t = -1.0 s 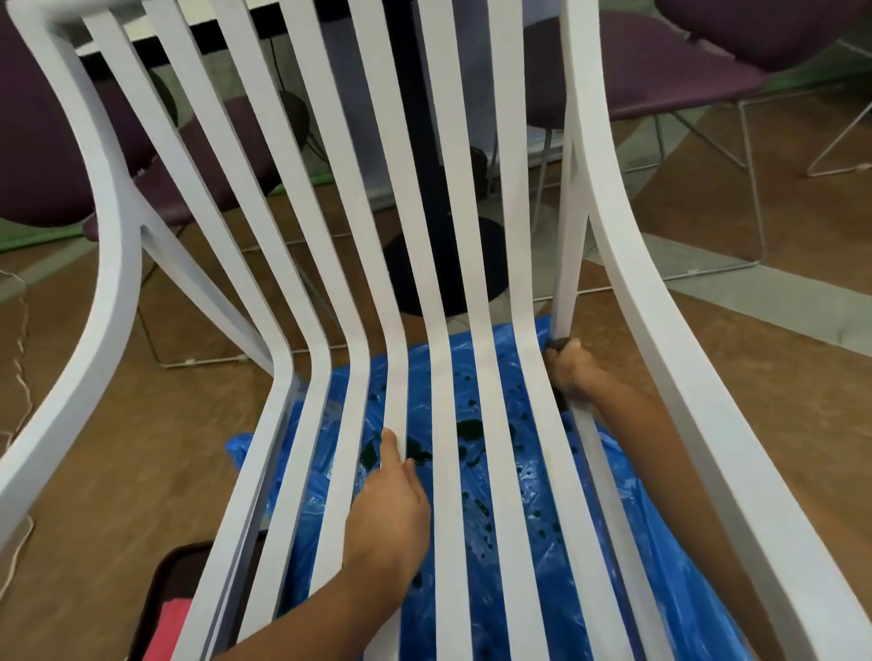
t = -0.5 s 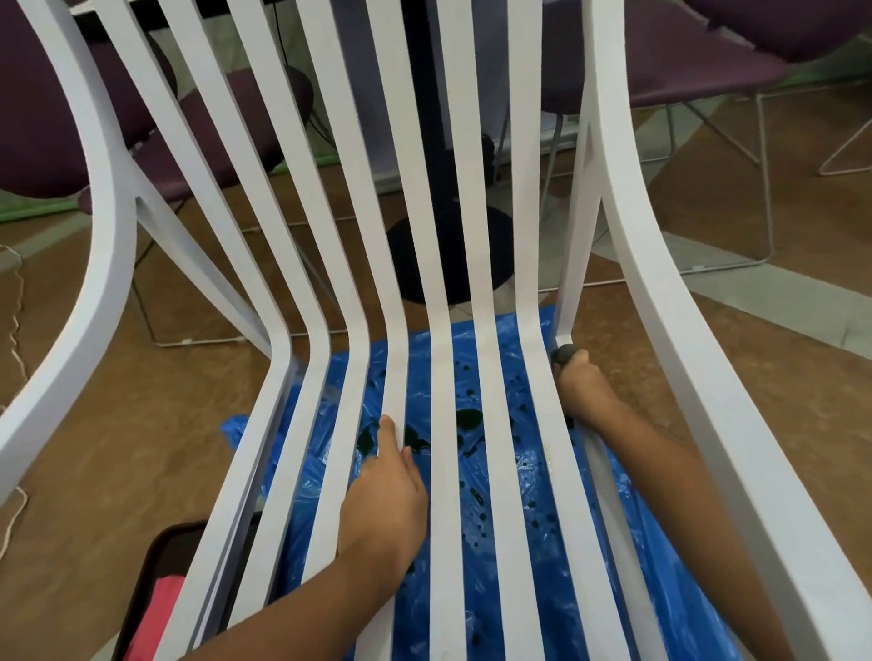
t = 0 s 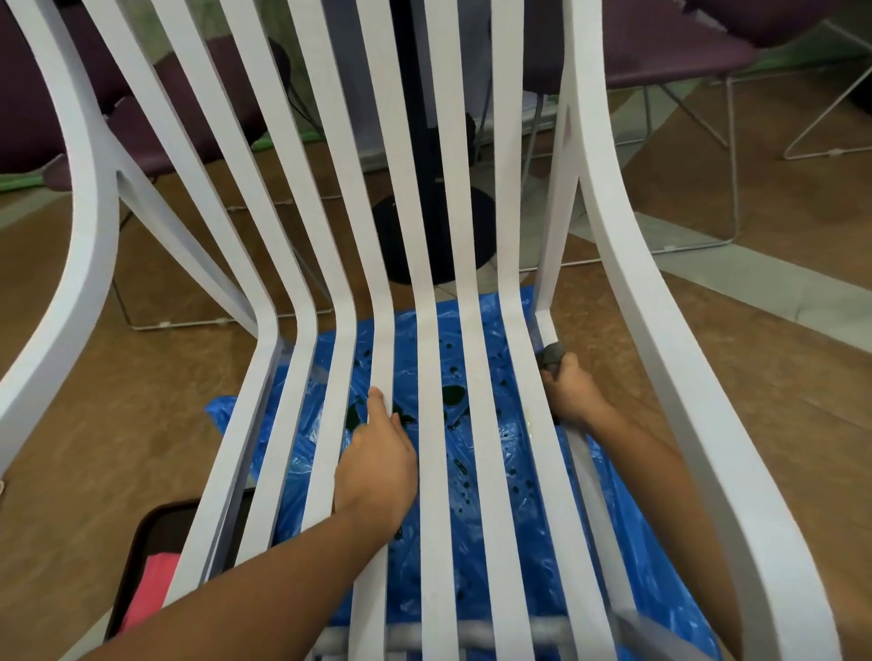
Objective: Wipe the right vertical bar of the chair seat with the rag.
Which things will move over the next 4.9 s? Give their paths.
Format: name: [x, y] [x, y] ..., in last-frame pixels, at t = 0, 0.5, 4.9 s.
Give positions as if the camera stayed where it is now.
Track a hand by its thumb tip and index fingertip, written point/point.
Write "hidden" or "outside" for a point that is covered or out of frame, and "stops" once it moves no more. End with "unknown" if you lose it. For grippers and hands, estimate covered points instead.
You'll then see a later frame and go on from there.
dark gray rag: [550, 358] [600, 523] [718, 302]
left hand: [387, 413]/[367, 386] [391, 416]/[369, 390] [404, 476]/[386, 413]
right hand: [545, 369]/[557, 371] [579, 547]/[578, 548] [674, 327]/[692, 308]

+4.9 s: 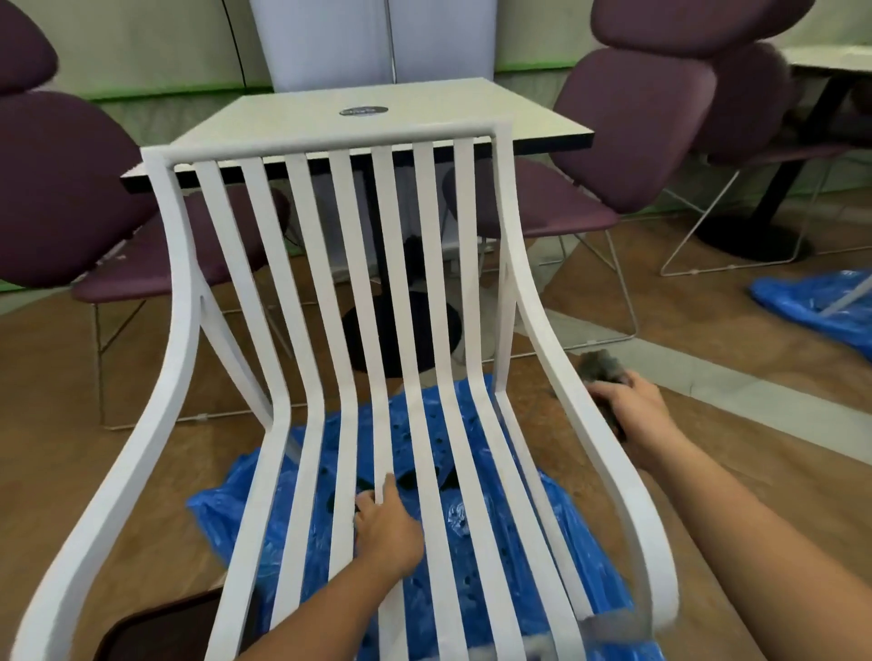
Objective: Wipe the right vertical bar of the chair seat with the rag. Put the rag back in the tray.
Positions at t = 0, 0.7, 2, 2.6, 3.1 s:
dark gray rag: [601, 372] [399, 529] [186, 641] outside outside
left hand: [408, 518]/[389, 470] [356, 536]/[418, 537] [145, 604]/[161, 556] outside outside
right hand: [580, 388]/[589, 377] [390, 490]/[388, 482] [234, 622]/[236, 510] outside outside

